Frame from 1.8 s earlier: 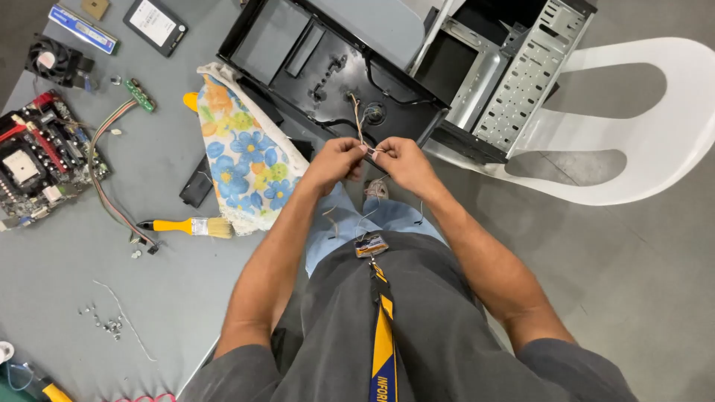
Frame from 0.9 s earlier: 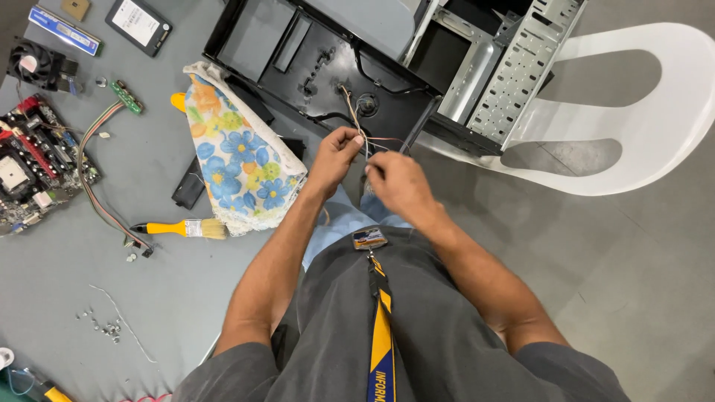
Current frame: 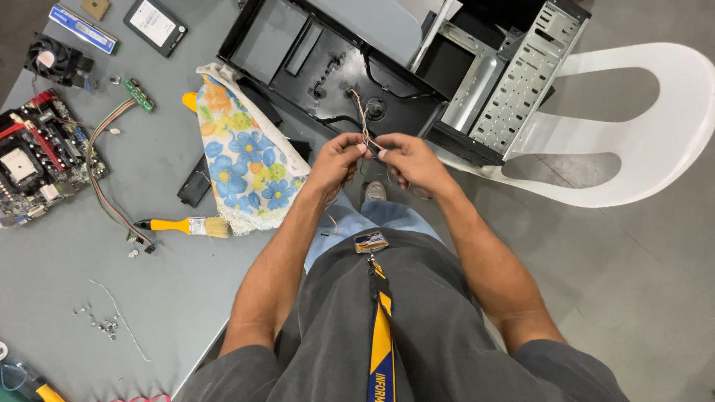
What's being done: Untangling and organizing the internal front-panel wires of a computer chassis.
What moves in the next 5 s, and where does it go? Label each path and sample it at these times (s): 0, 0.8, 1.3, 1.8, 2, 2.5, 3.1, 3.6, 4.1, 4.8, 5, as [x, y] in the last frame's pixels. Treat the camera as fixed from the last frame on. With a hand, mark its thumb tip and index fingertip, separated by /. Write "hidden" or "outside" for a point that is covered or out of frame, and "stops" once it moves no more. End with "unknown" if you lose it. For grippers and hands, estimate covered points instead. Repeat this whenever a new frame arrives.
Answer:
right hand: [381, 157]/[375, 144] [383, 148]/[377, 151] [373, 154]/[372, 158] [374, 153]/[375, 158] [372, 155]/[375, 160] [375, 144]/[372, 150] [376, 152]/[374, 154] [379, 151]/[375, 155] [376, 164]/[365, 158] [367, 167]/[358, 161] [360, 158]/[352, 142]

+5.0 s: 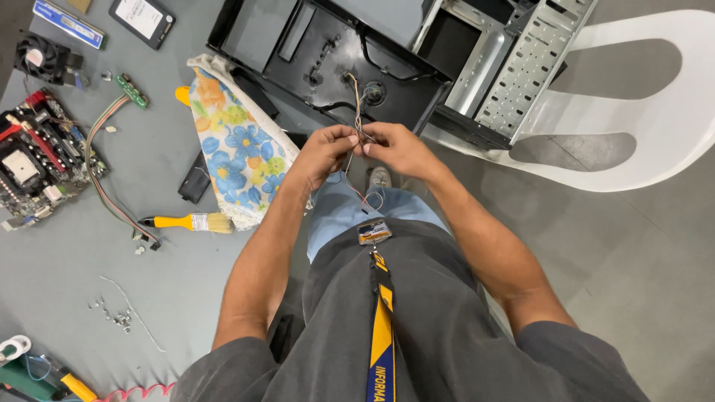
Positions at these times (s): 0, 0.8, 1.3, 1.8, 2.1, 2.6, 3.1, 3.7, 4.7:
left hand: [360, 139]/[364, 135] [362, 141]/[362, 136] [358, 145]/[357, 141] [357, 156]/[355, 156] [339, 161]/[351, 158] [371, 165]/[360, 150] [349, 161]/[350, 162] [360, 146]/[367, 139] [357, 143]/[361, 135]
right hand: [360, 150]/[350, 134] [370, 141]/[364, 141] [359, 141]/[360, 145] [361, 148]/[360, 146] [359, 146]/[361, 143] [355, 145]/[357, 144] [362, 146]/[362, 143] [375, 148]/[365, 147] [363, 173]/[357, 163]

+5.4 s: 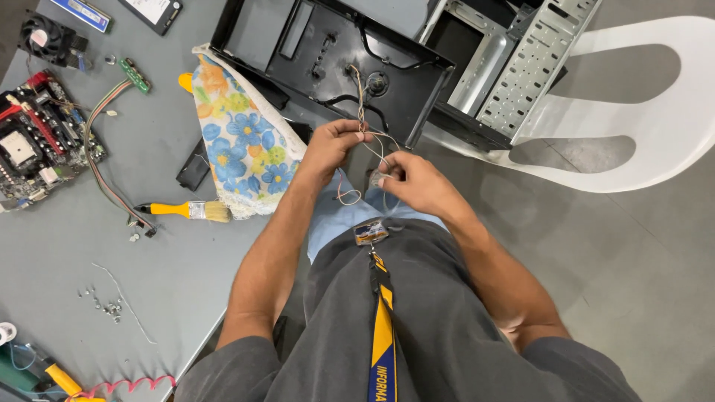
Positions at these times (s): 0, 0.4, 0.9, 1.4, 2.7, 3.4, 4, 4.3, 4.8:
bundle of thin front-panel wires: [364, 137] [361, 133] [361, 128] [364, 126] [360, 127] [360, 117] [360, 91] stops
left hand: [364, 135]/[368, 124] [357, 128]/[360, 116] [356, 126]/[360, 117] [361, 122]/[363, 115] [359, 125]/[363, 118] [362, 133]/[361, 116] [313, 172]/[320, 165] [289, 202]/[298, 194] [352, 91]/[354, 95]
right hand: [383, 184]/[382, 173] [380, 224]/[372, 184] [368, 172]/[363, 168] [370, 173]/[384, 165] [367, 126]/[361, 120] [361, 122]/[364, 131] [363, 73]/[367, 84] [364, 69]/[365, 80] [364, 90]/[366, 95]

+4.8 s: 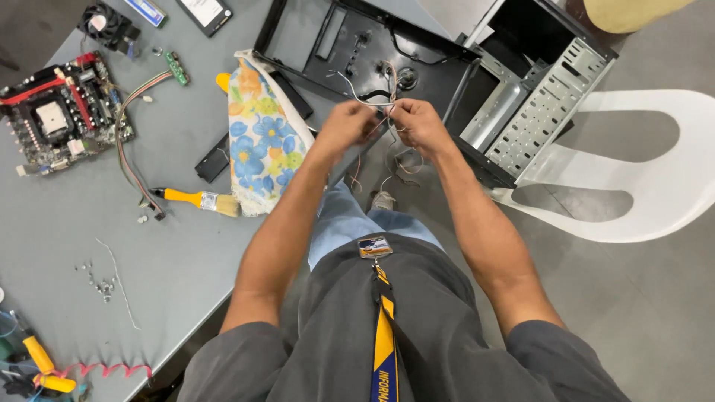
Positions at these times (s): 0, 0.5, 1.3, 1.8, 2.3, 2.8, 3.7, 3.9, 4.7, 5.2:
bundle of thin front-panel wires: [389, 107] [390, 123] [398, 125] [395, 127] [389, 126] [394, 125] [392, 128] [391, 130] stops
left hand: [377, 108]/[378, 112] [389, 124]/[391, 114] [397, 122]/[400, 120] [395, 111]/[395, 112] [391, 118]/[391, 117] [394, 118]/[395, 116] [390, 128]/[391, 120] [389, 132]/[390, 126] [384, 130]/[386, 131] [390, 129]/[393, 128]
right hand: [388, 108]/[389, 113] [398, 121]/[387, 120] [405, 150]/[399, 155] [403, 202]/[395, 196] [417, 158]/[409, 156] [390, 175]/[384, 168] [400, 139]/[398, 138] [410, 139]/[407, 138] [402, 154]/[399, 158] [393, 145]/[390, 145]

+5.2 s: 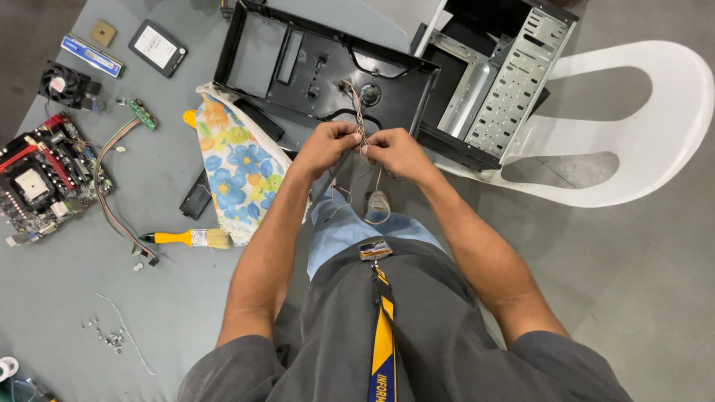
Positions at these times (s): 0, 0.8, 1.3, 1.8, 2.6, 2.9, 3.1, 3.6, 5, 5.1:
left hand: [361, 136]/[365, 134] [355, 143]/[361, 147] [356, 145]/[354, 147] [328, 171]/[336, 163] [364, 142]/[364, 145] [364, 145]/[363, 146] [365, 144]/[364, 146] [363, 150]/[366, 146] [362, 149]/[361, 140] [362, 147]/[362, 138]
right hand: [367, 152]/[364, 152] [356, 145]/[359, 151] [355, 150]/[358, 155] [371, 147]/[373, 147] [366, 149]/[372, 152] [390, 150]/[387, 155] [386, 158]/[388, 160] [385, 168]/[388, 163] [368, 180]/[363, 177] [382, 137]/[378, 130]

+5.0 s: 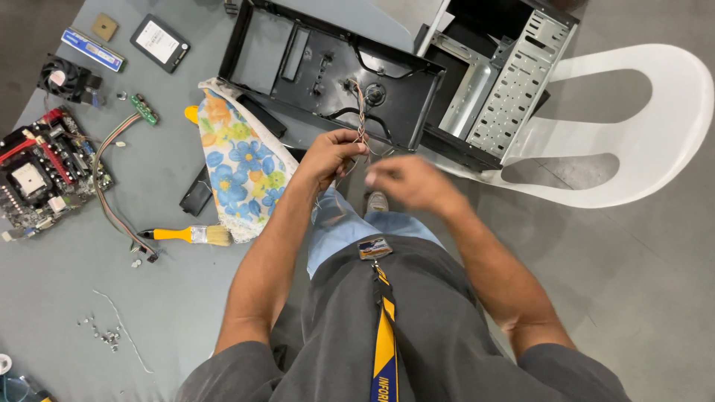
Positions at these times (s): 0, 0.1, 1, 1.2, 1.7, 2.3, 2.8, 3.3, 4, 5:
right hand: [371, 177]/[366, 175] [386, 135]/[382, 128] [369, 154]/[368, 150] [372, 152]/[369, 150] [366, 152]/[368, 151] [382, 155]/[385, 158] [367, 171]/[360, 170] [371, 150]/[368, 151] [371, 151]/[369, 154] [356, 146]/[360, 151]

